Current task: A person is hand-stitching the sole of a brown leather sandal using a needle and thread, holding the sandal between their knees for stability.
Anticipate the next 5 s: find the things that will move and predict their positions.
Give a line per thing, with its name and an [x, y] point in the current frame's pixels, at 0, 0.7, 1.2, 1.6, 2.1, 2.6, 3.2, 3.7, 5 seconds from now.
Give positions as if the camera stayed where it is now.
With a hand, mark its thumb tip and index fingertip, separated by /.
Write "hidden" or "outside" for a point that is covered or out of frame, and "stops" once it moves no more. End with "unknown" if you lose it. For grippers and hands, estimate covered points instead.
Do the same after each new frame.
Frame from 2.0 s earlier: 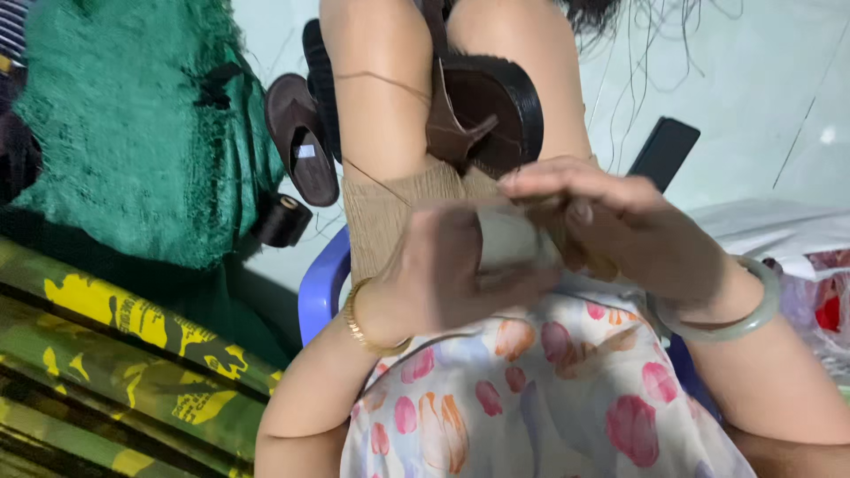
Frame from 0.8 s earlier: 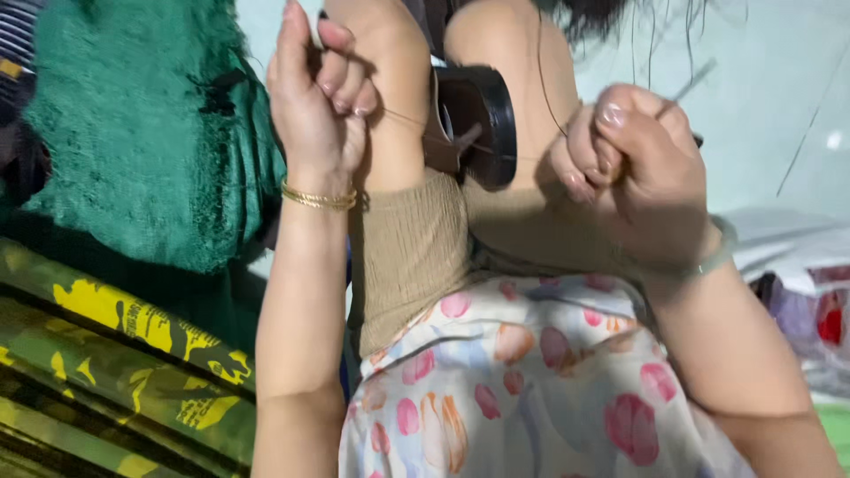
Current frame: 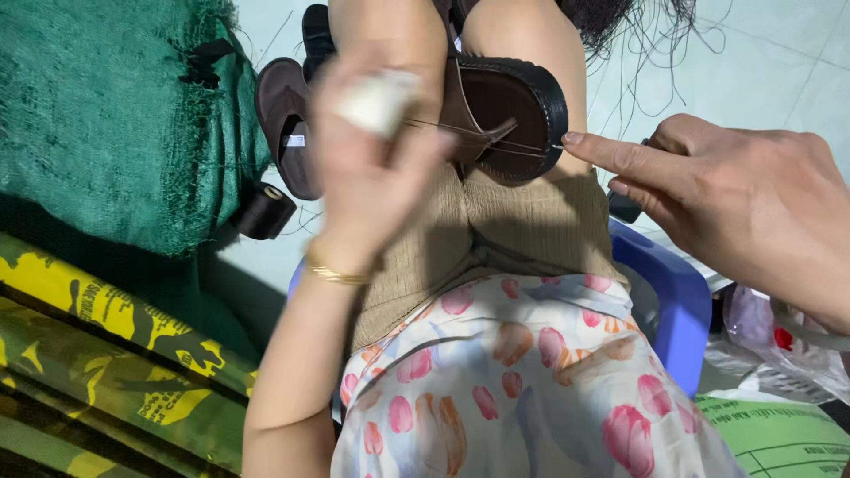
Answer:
brown leather sandal with black sole: [502, 117] [536, 111] [521, 99] [526, 96] [535, 96] [538, 99] [546, 86] [538, 83] [526, 85]
stitching awl with wooden handle: [624, 166] [640, 148] [623, 150] [614, 151] [612, 152] [606, 152] [612, 158] [730, 185] hidden
brown stitching thread: [458, 133] [399, 110] [381, 118] [465, 188] [421, 57] [419, 59] [535, 147] [606, 150] [594, 132]
left hand: [443, 129]/[419, 81] [573, 166]/[564, 67] [504, 165]/[515, 120] [499, 123]/[522, 116] [530, 171]/[521, 166] [544, 118]/[512, 126] [551, 164]/[542, 104] [561, 133]/[584, 103] [522, 181]/[494, 168]
right hand: [624, 181]/[581, 134] [623, 161]/[594, 131] [616, 165]/[598, 115] [627, 162]/[586, 121] [609, 156]/[585, 122] [607, 147]/[582, 124] [624, 141]/[581, 118] [761, 205]/[702, 165] unknown

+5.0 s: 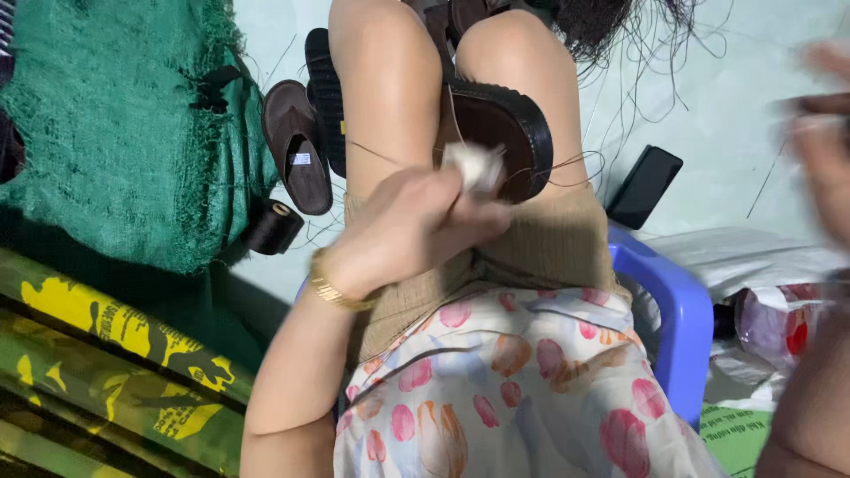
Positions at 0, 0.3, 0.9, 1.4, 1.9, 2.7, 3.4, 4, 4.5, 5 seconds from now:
brown leather sandal with black sole: [494, 130] [494, 130] [494, 130] [494, 130] [476, 152] [504, 137] [493, 131] [504, 139] [503, 134] [484, 138]
stitching awl with wooden handle: hidden [634, 198] [660, 167] [687, 132] [605, 190] [617, 172] [601, 180] [600, 197] [718, 189] [754, 231]
brown stitching thread: [564, 165] [553, 176] [535, 175] [457, 172] [468, 181] [468, 181] [360, 171] [393, 169] [606, 166] [579, 189]
left hand: [495, 216]/[470, 201] [468, 157]/[499, 146] [340, 10]/[385, 29] [410, 177]/[393, 123] [496, 197]/[472, 99] [560, 190]/[549, 92] [512, 193]/[491, 152] [514, 203]/[514, 139] [541, 172]/[565, 127] [429, 105]/[426, 97]

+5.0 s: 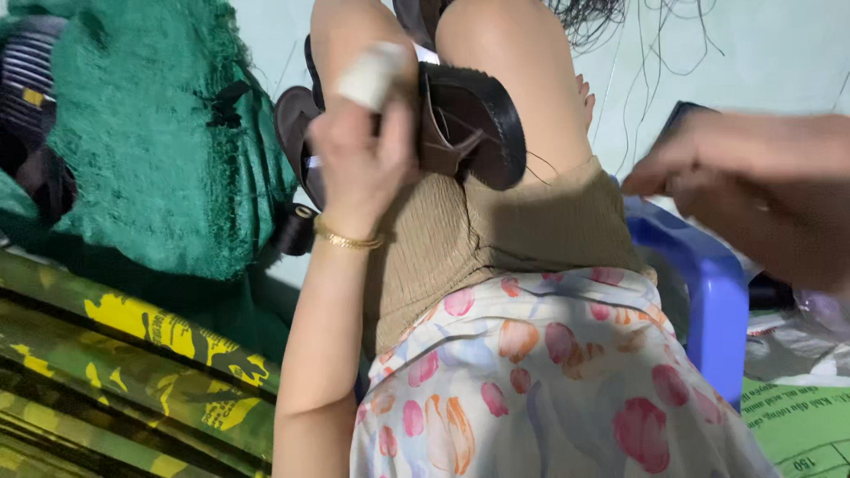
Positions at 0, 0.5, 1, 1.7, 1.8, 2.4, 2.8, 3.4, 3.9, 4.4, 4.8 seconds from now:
brown leather sandal with black sole: [470, 125] [470, 125] [470, 125] [470, 125] [470, 125] [465, 127] [449, 143] [442, 143] [464, 149] [466, 137] [476, 126]
stitching awl with wooden handle: [744, 193] [592, 218] outside [568, 131] [578, 94] [683, 213] [629, 59] [516, 161] [605, 152] [591, 214] [607, 196]
brown stitching thread: [542, 166] [372, 122] [540, 142] [474, 104] [468, 107] [551, 208] [382, 196] [340, 206] stops
left hand: [392, 96]/[389, 88] [516, 196]/[502, 190] [444, 227]/[400, 230] outside/[311, 40] [267, 1]/[298, 46] [488, 217]/[503, 142] [186, 194]/[225, 137] [473, 240]/[464, 200] [486, 228]/[453, 134] [523, 212]/[503, 124] [541, 210]/[530, 117]
right hand: [675, 167]/[634, 195] [536, 167]/[498, 165] [800, 7]/outside [535, 83]/[568, 125] [532, 85]/[564, 131] [674, 158]/[678, 196] [551, 69]/[562, 73] [491, 163]/[470, 135] [585, 174]/[564, 143] [595, 231]/[545, 189] [611, 203]/[562, 181]

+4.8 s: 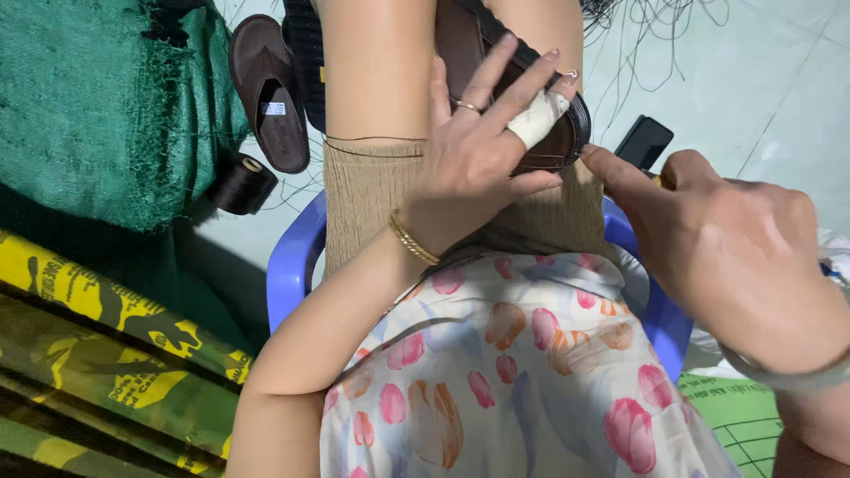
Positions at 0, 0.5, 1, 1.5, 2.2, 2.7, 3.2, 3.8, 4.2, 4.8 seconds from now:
stitching awl with wooden handle: [644, 179] [633, 173] [603, 174] [604, 180] [614, 194] [683, 222] [765, 255] [653, 286] [823, 115] [723, 150]
brown stitching thread: [375, 138] [375, 138] [382, 133] [396, 137] [450, 130] [653, 186] [627, 211] [492, 57] [596, 175] [464, 78]
left hand: [558, 190]/[576, 85] [569, 178]/[582, 79] [504, 161]/[514, 147] [529, 154]/[542, 123] [514, 197]/[568, 92] [563, 166]/[592, 129] [427, 48]/[393, 32] [586, 269]/[591, 210] [481, 248]/[477, 248] outside
right hand: [645, 188]/[600, 158] [611, 177]/[593, 152] [623, 179]/[584, 139] [595, 185]/[577, 148] [609, 188]/[577, 155] [708, 214]/[779, 267] [715, 246]/[715, 274] [643, 259]/[568, 241] [767, 138]/[803, 76] [714, 133]/[699, 172]

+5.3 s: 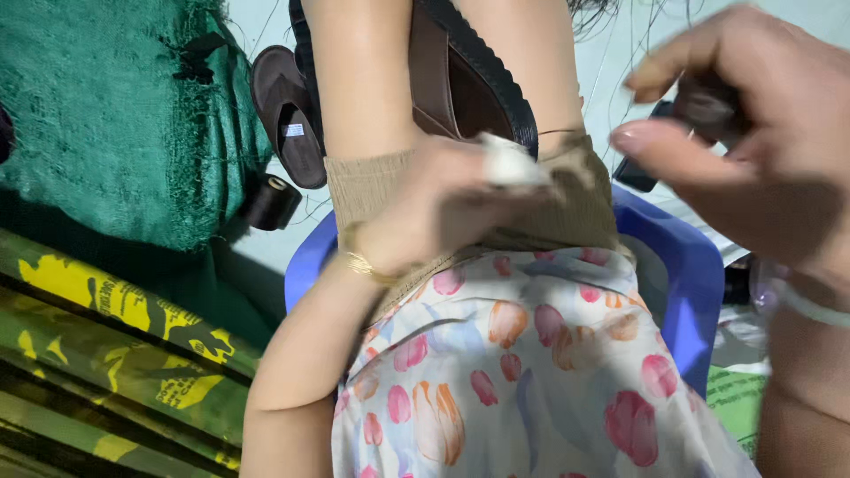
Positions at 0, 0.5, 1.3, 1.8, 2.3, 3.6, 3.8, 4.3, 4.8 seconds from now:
brown leather sandal with black sole: [471, 86] [471, 86] [489, 92] [475, 99] [469, 91] stops
stitching awl with wooden handle: [704, 109] [596, 179] [605, 160] [582, 171] [583, 183] [607, 172] [599, 184] [597, 173] [585, 253]
brown stitching thread: [558, 131] [469, 174] [469, 174] [341, 151] [514, 164] [529, 163] [548, 152] [559, 144] [419, 82]
left hand: [511, 183]/[466, 182] [475, 181]/[451, 94] [553, 176]/[534, 82] [467, 161]/[469, 157] [511, 191]/[485, 187] [490, 157]/[477, 153] [526, 164]/[498, 174] [535, 161]/[505, 161] [535, 201]/[537, 217]
right hand: [640, 117]/[645, 100] [599, 197]/[546, 147] [582, 174]/[558, 148] [581, 176]/[549, 147] [585, 169]/[536, 148] [575, 161]/[574, 183] [584, 146]/[583, 167] [595, 123]/[602, 151] [579, 200]/[533, 185]

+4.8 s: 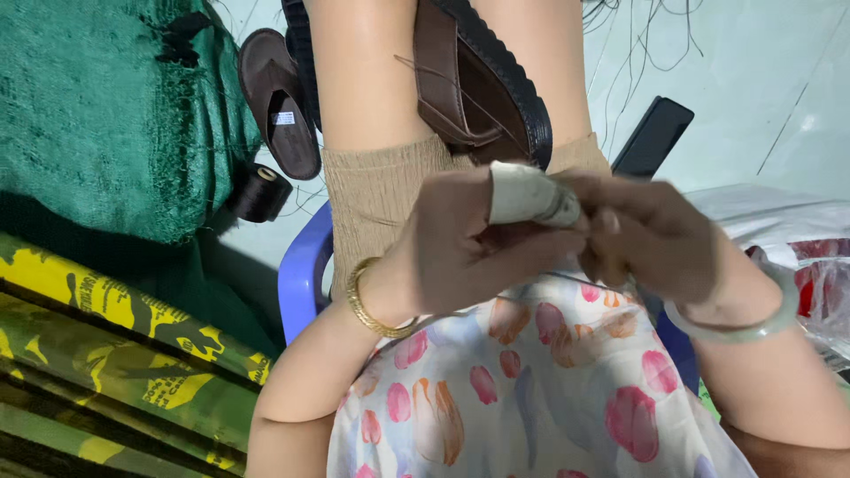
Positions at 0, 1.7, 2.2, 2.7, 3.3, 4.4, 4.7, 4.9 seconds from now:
brown leather sandal with black sole: [481, 86] [481, 86] [481, 86] [478, 88] [470, 108] [483, 101] stops
stitching awl with wooden handle: [598, 259] [662, 135] outside [538, 113] [595, 203] [576, 181] [558, 183] [568, 186]
brown stitching thread: [432, 77] [406, 99] [385, 142] [378, 135] [378, 135] [378, 135] [349, 185] [374, 198]
left hand: [556, 210]/[556, 226] outside/[344, 9] [260, 117]/[284, 124] [489, 227]/[487, 210] [483, 209]/[461, 126] [542, 199]/[526, 105] [475, 185]/[478, 165] [488, 247]/[496, 217]
right hand: [593, 205]/[544, 186] [652, 88]/[657, 138] outside [520, 104]/[495, 64] [602, 220]/[544, 175] [567, 193]/[566, 184] [549, 210]/[533, 160] [600, 223]/[545, 152]

